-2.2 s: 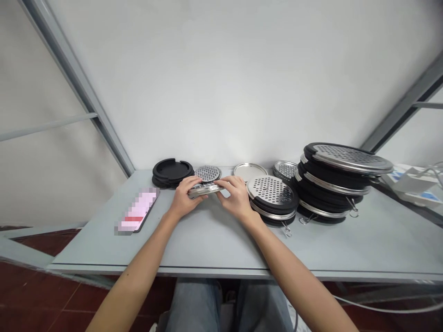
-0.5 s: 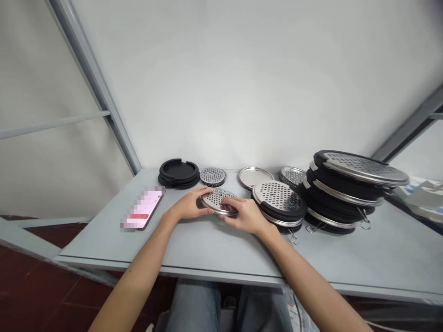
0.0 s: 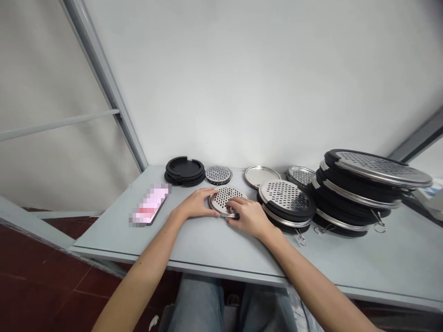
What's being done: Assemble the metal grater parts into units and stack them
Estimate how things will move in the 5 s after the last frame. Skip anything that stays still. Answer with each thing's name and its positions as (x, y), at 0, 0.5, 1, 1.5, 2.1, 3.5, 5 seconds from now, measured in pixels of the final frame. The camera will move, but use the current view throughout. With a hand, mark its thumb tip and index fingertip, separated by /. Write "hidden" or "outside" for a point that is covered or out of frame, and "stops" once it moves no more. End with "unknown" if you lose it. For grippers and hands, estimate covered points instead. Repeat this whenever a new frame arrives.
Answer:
round perforated metal grater with rim: (228, 201) (228, 200) (228, 199) (229, 199) (229, 200) (233, 189) (227, 195)
round black plastic base: (185, 167) (185, 167) (185, 167) (188, 167) (181, 168) (200, 205) (215, 199)
left hand: (219, 218)/(220, 191) (220, 217)/(221, 191) (222, 213)/(222, 191) (186, 171)/(184, 162) (173, 176)/(171, 173) (192, 227)/(196, 220) (216, 199)/(215, 189)
right hand: (229, 218)/(228, 210) (226, 217)/(225, 204) (227, 202)/(229, 191) (228, 202)/(229, 191) (229, 203)/(230, 192) (237, 195)/(232, 186) (232, 199)/(233, 187)

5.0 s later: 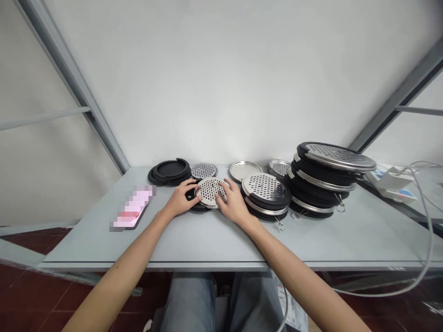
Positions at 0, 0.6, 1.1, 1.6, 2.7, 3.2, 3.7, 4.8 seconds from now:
round perforated metal grater with rim: (213, 192) (211, 194) (210, 194) (209, 195) (204, 194) stops
left hand: (201, 196)/(201, 186) (203, 215)/(204, 190) (203, 216)/(205, 191) (204, 216)/(205, 195) (197, 216)/(196, 182) (196, 216)/(194, 179) (195, 215)/(193, 180) (197, 213)/(196, 185)
right hand: (217, 195)/(218, 183) (216, 197)/(216, 186) (216, 198)/(216, 187) (215, 198)/(213, 188) (209, 210)/(214, 182) stops

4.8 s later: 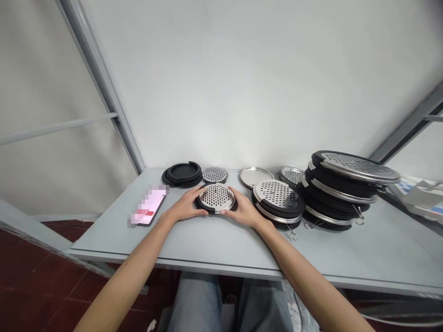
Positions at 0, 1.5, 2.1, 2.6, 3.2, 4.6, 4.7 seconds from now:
round perforated metal grater with rim: (217, 196) (216, 197) (218, 199) (277, 178) (281, 188) stops
round black plastic base: (216, 201) (213, 200) (213, 200) (271, 180) (277, 190) stops
left hand: (208, 215)/(208, 188) (211, 213)/(210, 192) (205, 202)/(204, 187) (203, 197)/(202, 191) (200, 193)/(201, 191) (203, 193)/(205, 193) (207, 192)/(210, 192)
right hand: (221, 212)/(227, 186) (226, 204)/(218, 195) (224, 208)/(218, 197) (289, 195)/(273, 184) (286, 202)/(275, 192) (221, 198)/(225, 184) (224, 195)/(228, 183)

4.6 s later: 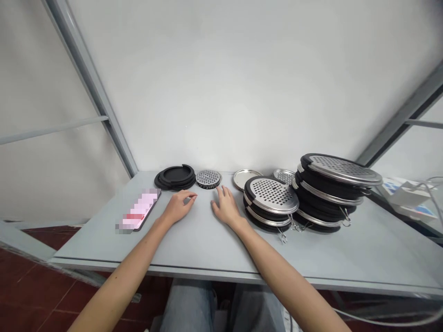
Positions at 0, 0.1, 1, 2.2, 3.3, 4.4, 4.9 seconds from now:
shallow round metal tray: (247, 178) (247, 178) (241, 179) (237, 179) (203, 188) (208, 203) (207, 204)
left hand: (195, 197)/(197, 196) (199, 196)/(202, 195) (188, 184)/(188, 178) (189, 185)/(189, 182) (180, 184)/(184, 174) (197, 195)/(203, 188) (199, 193)/(202, 188)
right hand: (214, 201)/(218, 187) (216, 199)/(221, 186) (222, 192)/(226, 183) (231, 189)/(226, 184) (217, 207)/(205, 207) (205, 224)/(206, 220) (206, 223)/(206, 207)

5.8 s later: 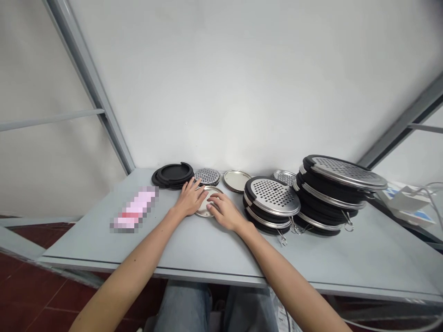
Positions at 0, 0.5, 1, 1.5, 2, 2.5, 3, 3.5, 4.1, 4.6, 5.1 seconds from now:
perforated metal grater disc: (206, 175) (206, 175) (209, 175) (211, 178) (213, 184) (210, 191) (213, 185) (212, 194) (203, 198) (203, 200) (204, 202)
left hand: (206, 193)/(207, 187) (208, 192)/(206, 186) (210, 191)/(207, 179) (206, 188)/(209, 177) (201, 199)/(206, 186) (193, 187)/(194, 193) (194, 190)/(197, 186) (192, 193)/(198, 189) (196, 187)/(196, 187) (197, 192)/(195, 190) (198, 195)/(197, 192)
right hand: (208, 206)/(206, 202) (208, 206)/(206, 201) (210, 202)/(208, 197) (219, 191)/(221, 182) (231, 182)/(221, 182) (221, 190)/(219, 185) (223, 189)/(229, 176) (220, 195)/(222, 181) (217, 199)/(214, 190) (216, 202)/(214, 199) (219, 204)/(214, 199)

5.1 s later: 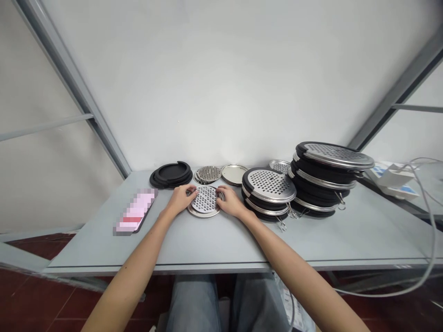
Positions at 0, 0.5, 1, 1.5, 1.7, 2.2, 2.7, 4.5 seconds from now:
left hand: (198, 191)/(197, 189) (198, 192)/(198, 190) (199, 194)/(198, 188) (203, 207)/(200, 191) (203, 206)/(201, 192) (203, 205)/(201, 189) (202, 205)/(200, 191) (204, 219)/(203, 188)
right hand: (219, 199)/(214, 194) (219, 199)/(215, 195) (219, 198)/(215, 196) (219, 196)/(216, 194) (219, 197)/(216, 195) (219, 196)/(216, 193) (219, 196)/(216, 195) (222, 184)/(216, 189)

